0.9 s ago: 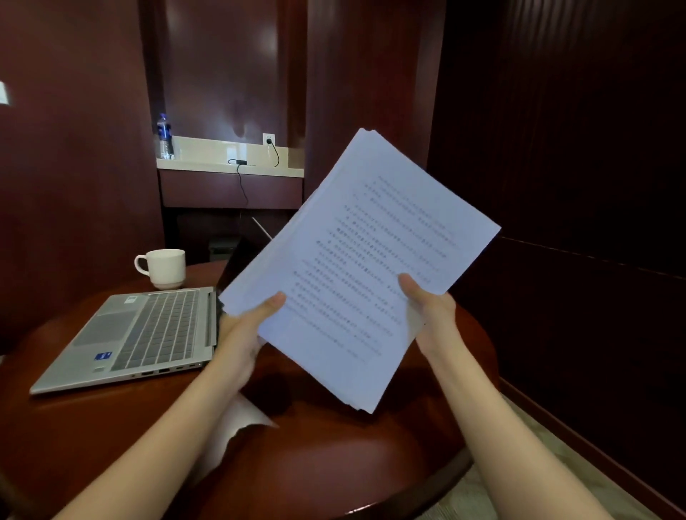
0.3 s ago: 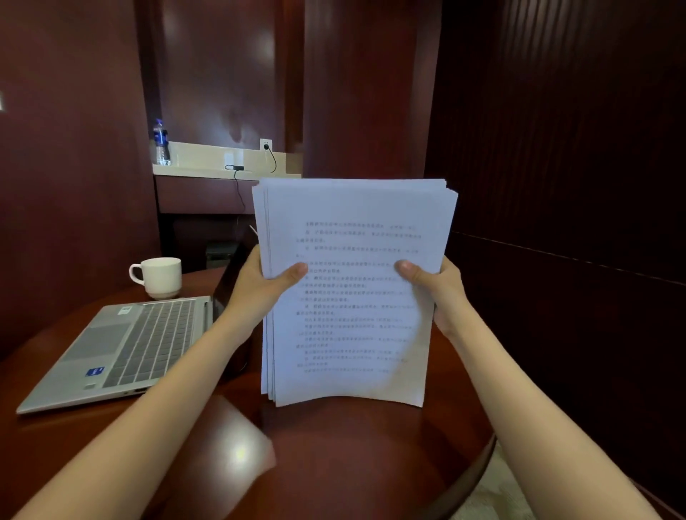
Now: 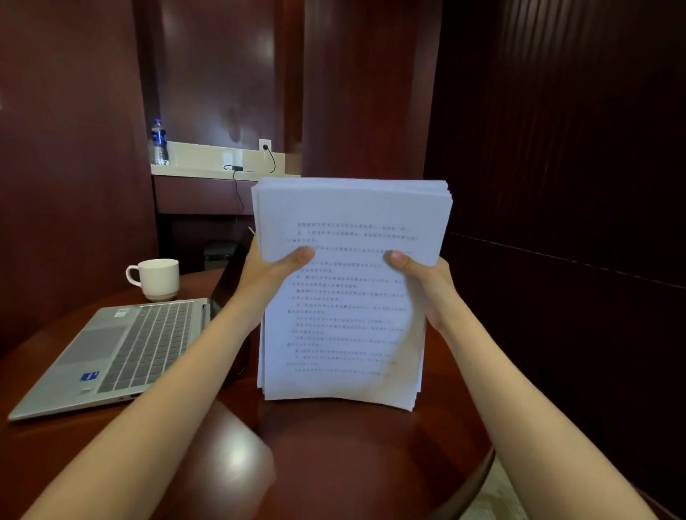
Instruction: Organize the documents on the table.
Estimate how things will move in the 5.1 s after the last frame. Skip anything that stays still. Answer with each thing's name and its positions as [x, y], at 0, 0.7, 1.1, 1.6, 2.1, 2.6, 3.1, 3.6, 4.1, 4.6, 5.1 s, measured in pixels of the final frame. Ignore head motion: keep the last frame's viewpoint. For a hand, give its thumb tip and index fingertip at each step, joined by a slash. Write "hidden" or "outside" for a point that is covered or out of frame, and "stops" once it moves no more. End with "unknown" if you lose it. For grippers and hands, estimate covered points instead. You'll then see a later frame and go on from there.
stack of printed white papers: [346, 292] [328, 259] [354, 275] [338, 334] [335, 337] [329, 336] [327, 338] [320, 421] [324, 432] [304, 452] [304, 452]
left hand: [316, 248]/[298, 220] [267, 228]/[264, 234] [266, 264]/[258, 255] [265, 286]/[251, 262] [265, 292]/[255, 275] [265, 302]/[252, 285] [264, 315]/[254, 306] [243, 424]/[229, 434] [239, 431]/[199, 471] [214, 389]/[170, 427] [117, 352]/[111, 341]
right hand: [380, 261]/[389, 239] [406, 313]/[409, 301] [413, 300]/[420, 289] [416, 302]/[415, 276] [395, 321]/[400, 291] [390, 320]/[393, 294] [395, 304]/[390, 301] [362, 390]/[400, 373] [370, 383]/[393, 368] [329, 384]/[344, 354] [149, 340]/[156, 332]

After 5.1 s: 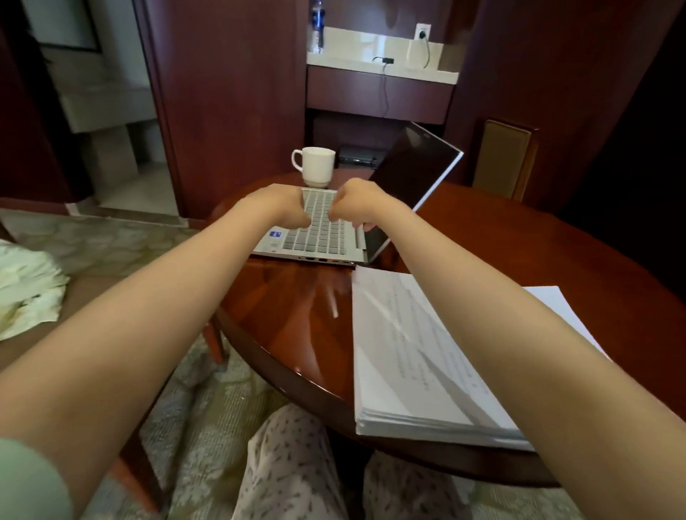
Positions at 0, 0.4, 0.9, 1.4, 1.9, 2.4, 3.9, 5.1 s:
white ceramic mug: [317, 166] [317, 166] [317, 166] [317, 166] [317, 166] [317, 166] [364, 147] [490, 171]
left hand: [305, 219]/[298, 209] [292, 195]/[287, 175] [270, 144]/[266, 138] [270, 131]/[266, 129] [294, 144]/[289, 140] [293, 161]/[295, 151] [348, 153]/[370, 146] [471, 174]/[499, 174]
right hand: [329, 215]/[332, 210] [307, 191]/[319, 176] [289, 151]/[304, 148] [282, 142]/[314, 144] [312, 146]/[338, 154] [310, 165]/[340, 168] [350, 149]/[377, 152] [472, 172]/[499, 179]

